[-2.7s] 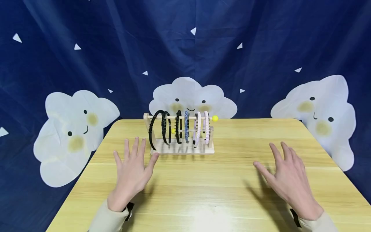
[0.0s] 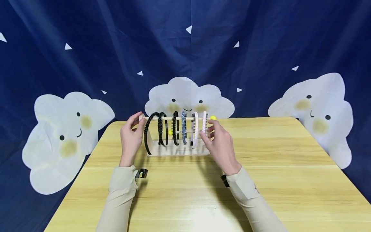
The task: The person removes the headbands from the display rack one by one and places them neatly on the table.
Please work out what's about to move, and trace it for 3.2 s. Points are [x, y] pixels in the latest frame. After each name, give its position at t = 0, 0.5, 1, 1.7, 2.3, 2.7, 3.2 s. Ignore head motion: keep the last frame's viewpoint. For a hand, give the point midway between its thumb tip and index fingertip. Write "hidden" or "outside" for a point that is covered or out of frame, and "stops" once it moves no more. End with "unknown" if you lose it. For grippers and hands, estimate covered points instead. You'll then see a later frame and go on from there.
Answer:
pale pink toothed headband: [205, 126] [205, 126] [207, 120] [221, 113] [254, 107] [272, 113] [283, 120]
right hand: [203, 127] [205, 127] [213, 122] [233, 114] [272, 110] [289, 115] [301, 125]

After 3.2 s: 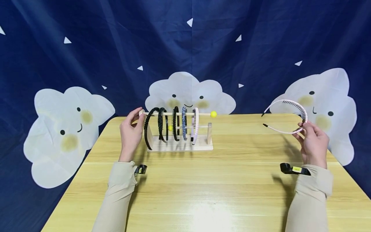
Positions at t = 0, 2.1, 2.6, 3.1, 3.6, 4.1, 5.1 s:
pale pink toothed headband: [285, 117] [298, 129] [295, 129] [292, 131] [291, 131] stops
right hand: [303, 121] [312, 135] [309, 135] [307, 136] [305, 136] [306, 140] [310, 121]

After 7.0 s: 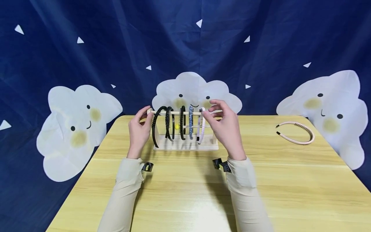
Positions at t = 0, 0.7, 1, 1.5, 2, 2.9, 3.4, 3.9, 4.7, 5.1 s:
pale pink toothed headband: [202, 126] [204, 123] [203, 123] [211, 117] [218, 113] [257, 104] [266, 112] [261, 122] [261, 128] [261, 130]
right hand: [205, 108] [204, 115] [205, 115] [217, 108] [228, 106] [276, 105] [284, 115] [277, 128] [276, 134] [275, 134]

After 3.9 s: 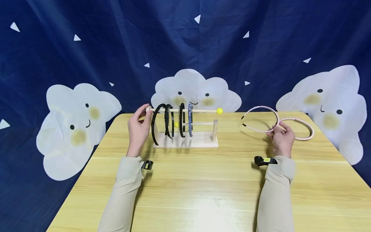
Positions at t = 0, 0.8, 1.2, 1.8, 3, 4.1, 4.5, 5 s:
pale pink toothed headband: [260, 119] [261, 125] [260, 127] stops
right hand: [277, 125] [275, 130] [275, 130] [274, 132] [275, 130] [245, 102] [212, 104] [190, 112]

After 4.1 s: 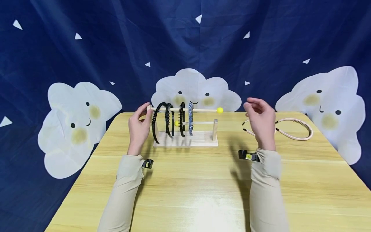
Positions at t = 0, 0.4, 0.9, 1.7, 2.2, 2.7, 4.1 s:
blue patterned headband: [191, 119] [191, 119] [191, 119] [191, 116] [195, 113] [198, 111] [213, 106]
right hand: [245, 102] [213, 103] [191, 112] [190, 115] [196, 111] [203, 107] [228, 104]

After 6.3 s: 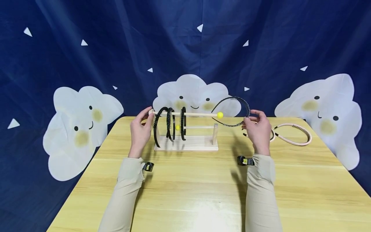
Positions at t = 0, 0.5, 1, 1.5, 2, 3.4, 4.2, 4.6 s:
blue patterned headband: [231, 111] [230, 116] [229, 122] [227, 127] [230, 129] stops
right hand: [248, 114] [245, 119] [243, 125] [241, 129] [243, 132] [245, 133] [249, 119] [250, 111]

